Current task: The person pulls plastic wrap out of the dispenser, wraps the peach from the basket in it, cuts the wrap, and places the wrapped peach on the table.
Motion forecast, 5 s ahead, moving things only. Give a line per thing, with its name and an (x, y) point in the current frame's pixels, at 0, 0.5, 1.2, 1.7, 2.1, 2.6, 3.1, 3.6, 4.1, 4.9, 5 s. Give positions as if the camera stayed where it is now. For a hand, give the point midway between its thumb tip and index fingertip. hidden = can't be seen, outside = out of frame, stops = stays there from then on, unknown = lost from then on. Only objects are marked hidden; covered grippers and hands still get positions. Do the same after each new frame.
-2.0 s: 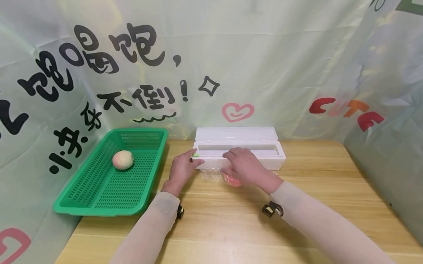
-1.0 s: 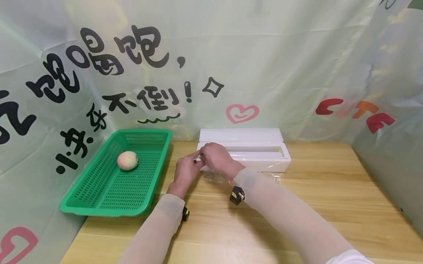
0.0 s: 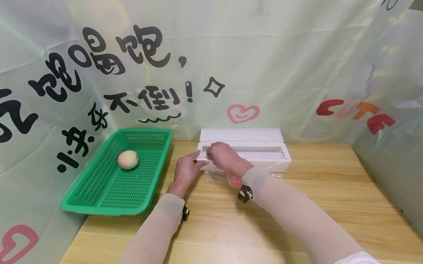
right hand: (212, 158) (214, 158) (218, 158) (220, 158) (221, 158) (227, 158) (230, 159) (233, 159) (240, 159) (245, 159) (246, 159)

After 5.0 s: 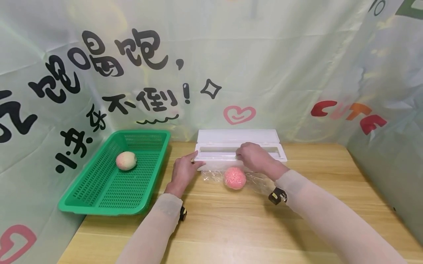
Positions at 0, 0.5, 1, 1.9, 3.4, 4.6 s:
clear plastic wrap sheet: (239, 178) (239, 178) (239, 178) (239, 178) (239, 178) (230, 183)
right hand: (242, 160) (245, 160) (253, 160) (266, 160) (289, 161) (239, 183)

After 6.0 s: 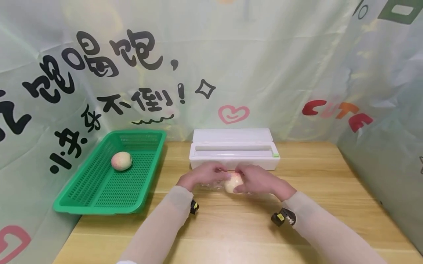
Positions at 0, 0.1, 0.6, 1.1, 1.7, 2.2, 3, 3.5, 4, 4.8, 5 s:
pink peach: (233, 183) (234, 183) (237, 183) (230, 191) (233, 185) (227, 186) (217, 180) (214, 179) (218, 179) (224, 181) (226, 181)
clear plastic wrap sheet: (229, 185) (229, 184) (228, 183) (227, 191) (227, 186) (219, 191) (227, 178) (226, 175) (226, 178) (228, 180) (228, 181)
left hand: (233, 177) (225, 175) (210, 173) (231, 170) (224, 166) (237, 187) (225, 182) (223, 180) (225, 180) (232, 177) (231, 174)
right hand: (239, 184) (239, 185) (241, 185) (235, 194) (238, 188) (235, 184) (259, 159) (257, 150) (254, 161) (258, 150) (258, 149)

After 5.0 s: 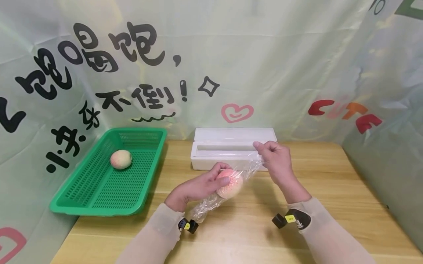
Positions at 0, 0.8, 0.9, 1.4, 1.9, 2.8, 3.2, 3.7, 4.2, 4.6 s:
pink peach: (229, 183) (231, 174) (231, 175) (236, 172) (230, 172) (235, 185) (236, 183) (235, 183) (231, 173) (233, 172)
clear plastic wrap sheet: (231, 183) (231, 174) (231, 175) (236, 174) (238, 168) (238, 180) (237, 179) (236, 179) (236, 165) (236, 163)
left hand: (235, 176) (235, 167) (237, 168) (239, 167) (233, 172) (234, 186) (233, 181) (227, 180) (234, 173) (241, 173)
right hand: (264, 150) (240, 155) (237, 156) (245, 153) (255, 147) (244, 159) (236, 162) (231, 165) (240, 159) (234, 162)

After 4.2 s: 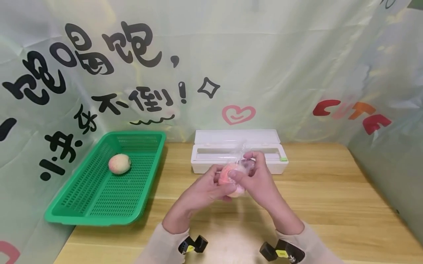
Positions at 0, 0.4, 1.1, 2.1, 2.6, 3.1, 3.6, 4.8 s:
pink peach: (233, 180) (235, 178) (235, 178) (232, 181) (230, 177) (239, 175) (230, 164) (227, 165)
clear plastic wrap sheet: (238, 171) (238, 169) (236, 172) (233, 176) (230, 170) (238, 172) (231, 160) (229, 160)
left hand: (236, 179) (243, 180) (240, 170) (236, 167) (231, 166) (237, 167) (233, 166) (230, 163)
right hand: (242, 164) (236, 167) (239, 162) (242, 168) (236, 162) (245, 160) (239, 157) (233, 163)

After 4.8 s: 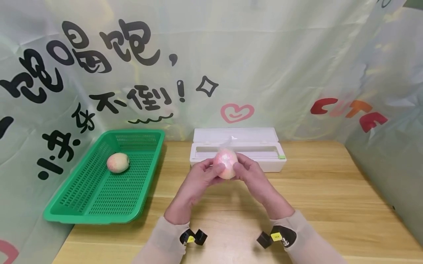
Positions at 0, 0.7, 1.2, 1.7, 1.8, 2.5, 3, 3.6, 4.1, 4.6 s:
pink peach: (226, 164) (232, 163) (227, 169) (231, 175) (230, 176) (220, 164) (221, 162) (214, 163) (215, 165) (211, 164)
clear plastic wrap sheet: (227, 158) (231, 158) (226, 161) (231, 166) (230, 167) (220, 156) (229, 157) (230, 157) (231, 160) (228, 157)
left hand: (228, 162) (226, 164) (232, 166) (237, 168) (236, 168) (221, 158) (219, 158) (218, 163) (220, 166) (215, 162)
right hand: (231, 161) (233, 159) (231, 161) (236, 163) (236, 163) (230, 163) (235, 161) (255, 151) stops

